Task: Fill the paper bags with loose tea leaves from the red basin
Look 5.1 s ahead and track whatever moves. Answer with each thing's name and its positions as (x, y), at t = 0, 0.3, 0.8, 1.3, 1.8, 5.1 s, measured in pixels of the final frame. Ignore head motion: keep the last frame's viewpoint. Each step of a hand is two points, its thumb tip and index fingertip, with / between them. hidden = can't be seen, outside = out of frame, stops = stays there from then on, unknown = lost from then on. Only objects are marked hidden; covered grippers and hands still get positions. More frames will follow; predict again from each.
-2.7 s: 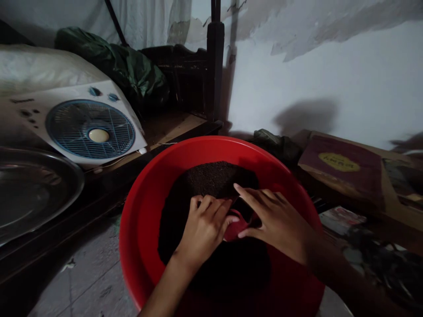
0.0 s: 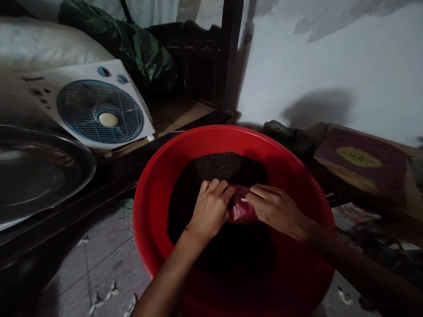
left hand: (223, 197)/(232, 197) (231, 197)/(235, 202) (243, 204)/(242, 203) (248, 202)/(245, 204) (225, 195)/(231, 196) (240, 200)/(241, 192)
right hand: (248, 196)/(248, 204) (257, 198)/(254, 208) (259, 200)/(258, 210) (261, 205)/(254, 210) (264, 202)/(264, 205) (403, 228)/(412, 220)

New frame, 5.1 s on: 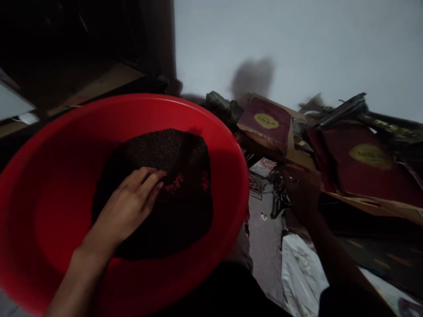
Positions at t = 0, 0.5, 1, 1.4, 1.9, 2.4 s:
red paper tea bag with gold label: (266, 124) (236, 112) (80, 197) (95, 175) (79, 159) (124, 153)
left hand: (160, 186)/(165, 175) (137, 169)/(144, 169) outside/(28, 151) (59, 158)/(60, 153) outside/(29, 165) (62, 152)/(80, 160)
right hand: (282, 172)/(287, 165) (240, 139)/(237, 143) (185, 160)/(162, 150) (183, 170)/(165, 171) (184, 142)/(177, 135) (187, 142)/(195, 149)

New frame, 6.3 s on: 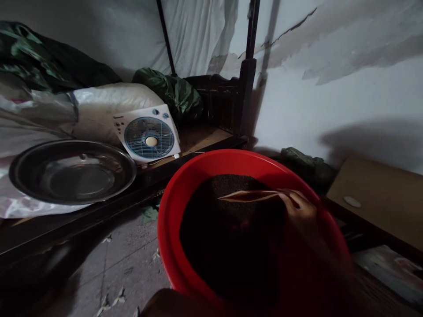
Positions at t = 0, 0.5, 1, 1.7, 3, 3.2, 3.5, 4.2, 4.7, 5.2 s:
red paper tea bag with gold label: (250, 207) (250, 204) (251, 201) (251, 209) (249, 202) (248, 197) (247, 193) (248, 200) (256, 197) (255, 203)
right hand: (281, 194)/(277, 191) (279, 192)/(276, 190) (283, 194)/(281, 195) (284, 196)/(277, 198) (264, 203)/(260, 198) (268, 198)/(265, 194) (265, 189)/(258, 187) (249, 210)/(256, 206) (267, 203)/(267, 183) (255, 209)/(264, 202)

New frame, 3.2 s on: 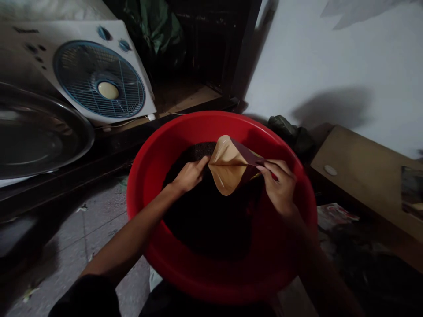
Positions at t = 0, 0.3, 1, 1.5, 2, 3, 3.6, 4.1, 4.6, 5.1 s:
red paper tea bag with gold label: (235, 167) (235, 163) (236, 171) (245, 167) (242, 174) (234, 168) (223, 178) (221, 181) (224, 182) (245, 168)
left hand: (200, 170)/(210, 164) (206, 168)/(215, 149) (215, 173)/(221, 173) (213, 167)/(217, 170) (224, 183)/(231, 174) (204, 220)/(215, 213) (219, 183)/(230, 176) (218, 184)/(224, 186) (223, 176)/(220, 182) (199, 206)/(204, 191)
right hand: (258, 168)/(254, 164) (257, 159)/(249, 156) (237, 183)/(246, 179) (256, 175)/(262, 152) (241, 180)/(252, 172) (238, 175)/(247, 172) (227, 187)/(233, 183) (226, 192)/(232, 188) (228, 191)/(234, 186) (248, 168)/(256, 168)

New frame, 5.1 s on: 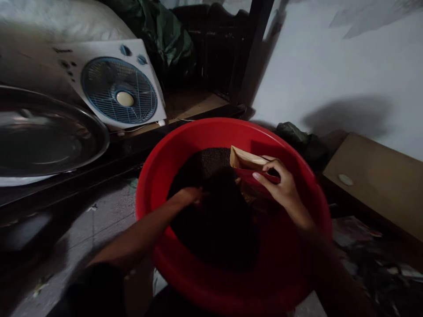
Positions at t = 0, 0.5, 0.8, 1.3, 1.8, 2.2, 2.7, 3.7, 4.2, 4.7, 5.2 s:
red paper tea bag with gold label: (252, 174) (243, 176) (234, 181) (229, 187) (231, 187) (232, 187) (233, 184) (238, 181) (250, 176) (244, 178) (234, 183)
left hand: (205, 211)/(210, 197) (213, 238)/(220, 225) (225, 187)/(226, 184) (224, 188)/(229, 181) (229, 191)/(234, 190) (231, 187)/(232, 185) (217, 182)/(225, 186) (208, 185)/(206, 181) (213, 234)/(220, 217) unknown
right hand: (256, 174)/(264, 175) (247, 180)/(254, 180) (240, 190)/(246, 188) (233, 195)/(239, 193) (233, 197)/(239, 194) (234, 198)/(240, 195) (238, 196)/(245, 194) (247, 189)/(255, 189) (259, 183)/(271, 183) (254, 185)/(263, 185) (240, 193)/(247, 192)

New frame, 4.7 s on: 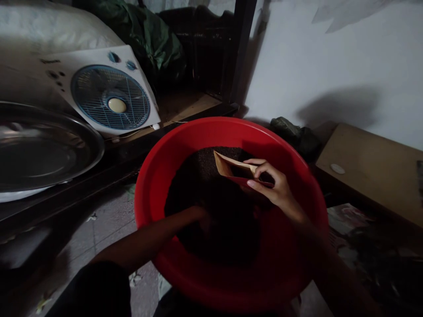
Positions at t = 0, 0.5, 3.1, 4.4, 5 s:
red paper tea bag with gold label: (239, 174) (230, 180) (239, 175) (227, 184) (253, 170)
right hand: (249, 180)/(257, 180) (237, 190)/(243, 188) (248, 177)/(255, 180) (231, 198)/(239, 197) (259, 168)/(267, 172)

